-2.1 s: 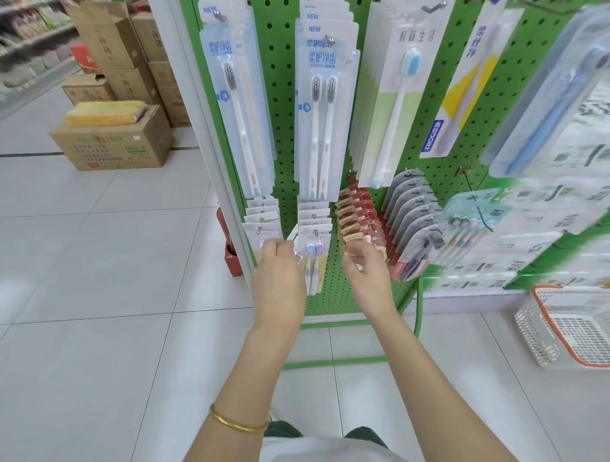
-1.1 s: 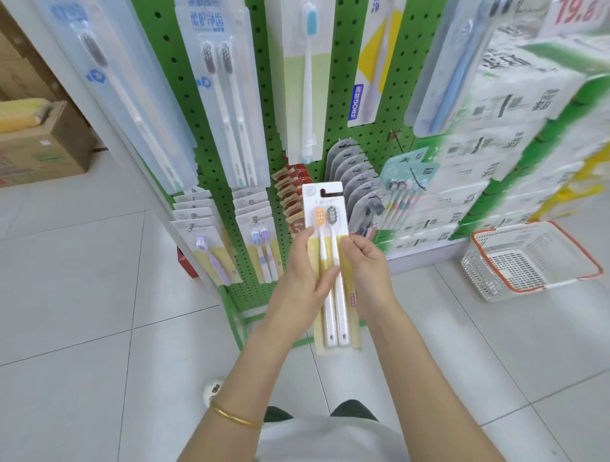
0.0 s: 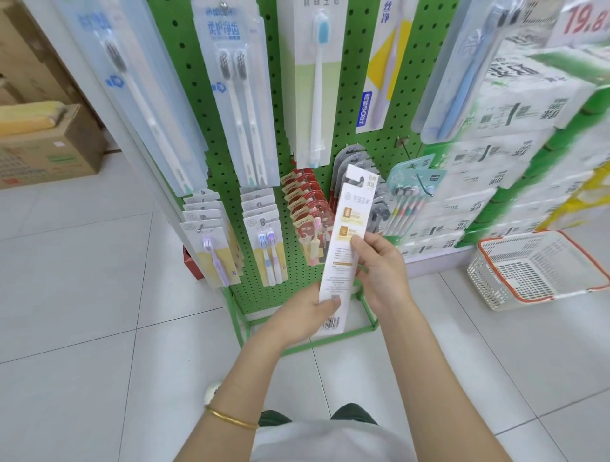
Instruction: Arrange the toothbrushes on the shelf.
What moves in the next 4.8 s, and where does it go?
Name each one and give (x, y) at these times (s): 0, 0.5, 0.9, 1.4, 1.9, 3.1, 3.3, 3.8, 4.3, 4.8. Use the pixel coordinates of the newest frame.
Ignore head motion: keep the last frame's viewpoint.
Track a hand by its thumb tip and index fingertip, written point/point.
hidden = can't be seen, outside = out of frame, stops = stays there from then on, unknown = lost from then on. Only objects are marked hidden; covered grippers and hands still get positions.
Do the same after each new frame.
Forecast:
orange and grey toothbrush twin pack: (346, 251) (320, 285) (309, 277) (306, 286) (279, 268) (270, 256) stops
left hand: (337, 296)/(346, 280) (297, 217)/(300, 213) (286, 214)/(295, 214) (263, 230)/(264, 225) (236, 231)/(239, 220) (227, 211)/(238, 197) (223, 209)/(236, 191) (237, 193)/(244, 168) (240, 185)/(246, 172) (241, 190)/(249, 178)
right hand: (351, 241)/(348, 236) (324, 267)/(322, 264) (312, 251)/(300, 259) (292, 267)/(285, 267) (256, 268)/(286, 254) (280, 240)/(290, 218) (280, 216)/(267, 194) (271, 195)/(250, 162) (276, 193)/(257, 164) (278, 197)/(260, 167)

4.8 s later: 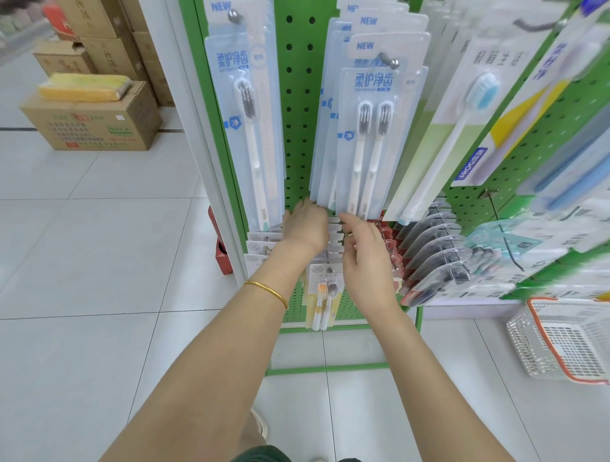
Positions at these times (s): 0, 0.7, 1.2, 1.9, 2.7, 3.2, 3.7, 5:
light blue pack of two white toothbrushes: hidden (404, 208) (437, 213) (437, 243) (457, 282) (447, 284) (423, 195) (366, 146)
blue and purple toothbrush twin pack: hidden hidden hidden hidden (303, 266) (295, 296) (289, 387) (305, 383)
left hand: (310, 226)/(319, 211) (306, 240)/(316, 224) (305, 240)/(312, 225) (294, 264)/(302, 243) (297, 294)/(300, 281) (283, 327)/(286, 310) (264, 319)/(284, 284) (280, 305)/(304, 278)
right hand: (356, 249)/(343, 212) (361, 243)/(371, 218) (378, 219)/(383, 208) (386, 238)/(386, 224) (395, 268)/(413, 256) (377, 277)/(398, 270) (365, 251)/(416, 240) (324, 200)/(375, 194)

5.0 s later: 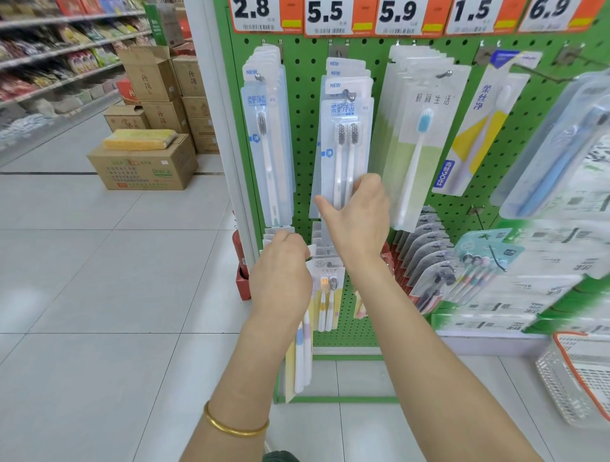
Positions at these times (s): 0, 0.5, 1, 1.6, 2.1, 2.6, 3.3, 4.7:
light blue pack of two white toothbrushes: (343, 152) (344, 158) (340, 169) stops
blue and purple toothbrush twin pack: (299, 329) (303, 325) (365, 327) (381, 346) (409, 322) (386, 312) (349, 347) (330, 304)
left hand: (282, 267)/(301, 250) (285, 265)/(308, 249) (317, 256)/(338, 241) (392, 297)/(367, 261) (411, 390)/(395, 311) (372, 357)/(382, 335) (348, 282)/(349, 279) (308, 286)/(316, 270)
right hand: (318, 193)/(356, 190) (320, 200)/(357, 196) (367, 274)/(371, 300) (388, 296)/(384, 297) (432, 292)/(426, 296) (400, 301)/(402, 296) (355, 324)/(354, 322) (313, 302)/(336, 294)

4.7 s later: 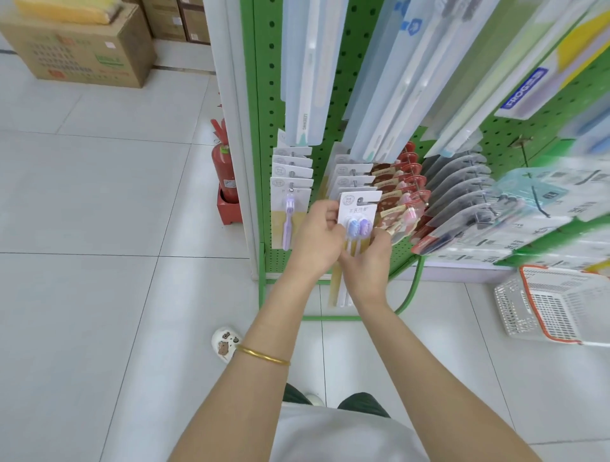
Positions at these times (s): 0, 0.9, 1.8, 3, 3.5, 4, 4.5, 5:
blue and purple toothbrush twin pack: (353, 246) (357, 216) (348, 219) stops
single purple toothbrush pack: (289, 219) (289, 219) (289, 219) (273, 230) (301, 301) (354, 326) (376, 301) (384, 284)
left hand: (334, 227)/(343, 207) (342, 227)/(361, 194) (322, 243)/(317, 223) (251, 176)/(261, 177) (266, 214)/(273, 211) (374, 308)/(350, 255) (362, 398)/(377, 291) (352, 363)/(364, 303)
right hand: (333, 244)/(360, 235) (346, 227)/(356, 221) (347, 248)/(367, 230) (302, 224)/(320, 211) (312, 271)/(311, 295) (372, 292)/(368, 296) (398, 283)/(397, 286) (404, 278)/(394, 289)

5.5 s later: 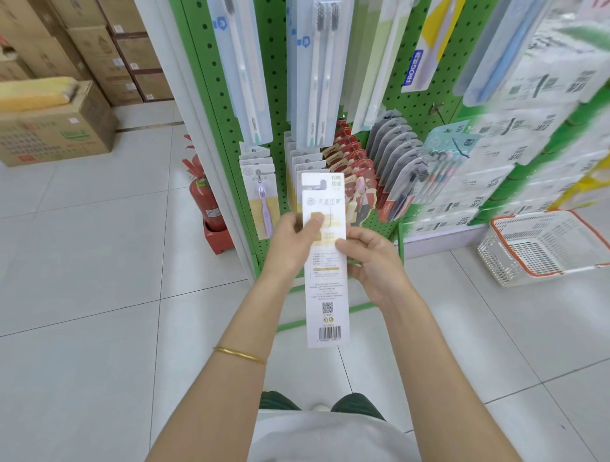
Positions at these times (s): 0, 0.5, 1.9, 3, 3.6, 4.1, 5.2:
single purple toothbrush pack: (325, 259) (306, 269) (265, 206) stops
single purple toothbrush pack: hidden hidden hidden (232, 254) (338, 272) (377, 247) (359, 236)
left hand: (319, 213)/(317, 218) (291, 199)/(298, 201) (243, 164)/(247, 156) (200, 219)/(204, 219) (324, 206)/(290, 185) (386, 298)/(370, 243) (355, 262)/(357, 257)
right hand: (335, 244)/(333, 235) (306, 243)/(278, 248) (250, 215)/(283, 204) (274, 246)/(286, 231) (344, 245)/(340, 259) (391, 235)/(389, 235) (367, 232)/(367, 229)

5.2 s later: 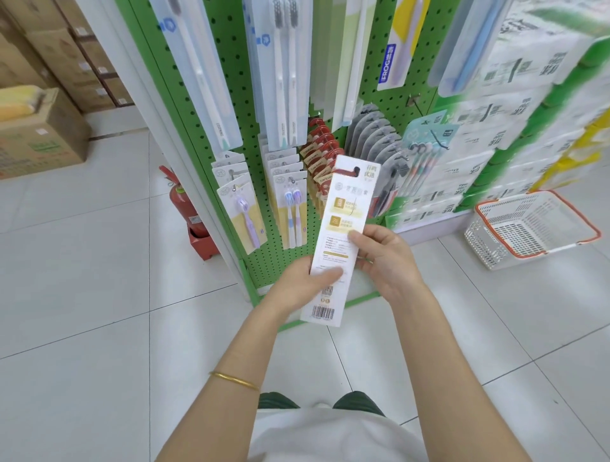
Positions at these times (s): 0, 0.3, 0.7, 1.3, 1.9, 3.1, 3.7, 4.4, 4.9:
single purple toothbrush pack: (340, 241) (318, 270) (309, 271) (304, 265) (257, 242) (241, 211) stops
single yellow toothbrush pack: hidden hidden hidden hidden hidden hidden (214, 193) (256, 286) (325, 287)
left hand: (339, 268)/(341, 262) (307, 211)/(305, 206) (293, 212)/(299, 212) (285, 206)/(297, 211) (211, 232)/(215, 227) (209, 165)/(217, 159) (198, 171)/(203, 171) (213, 247)/(216, 248) (306, 220)/(281, 205)
right hand: (349, 236)/(348, 233) (327, 256)/(323, 252) (318, 259)/(313, 258) (305, 250)/(282, 250) (237, 243)/(268, 223) (232, 222)/(261, 205) (239, 231)/(266, 206) (268, 261)/(265, 264) (326, 251)/(326, 258)

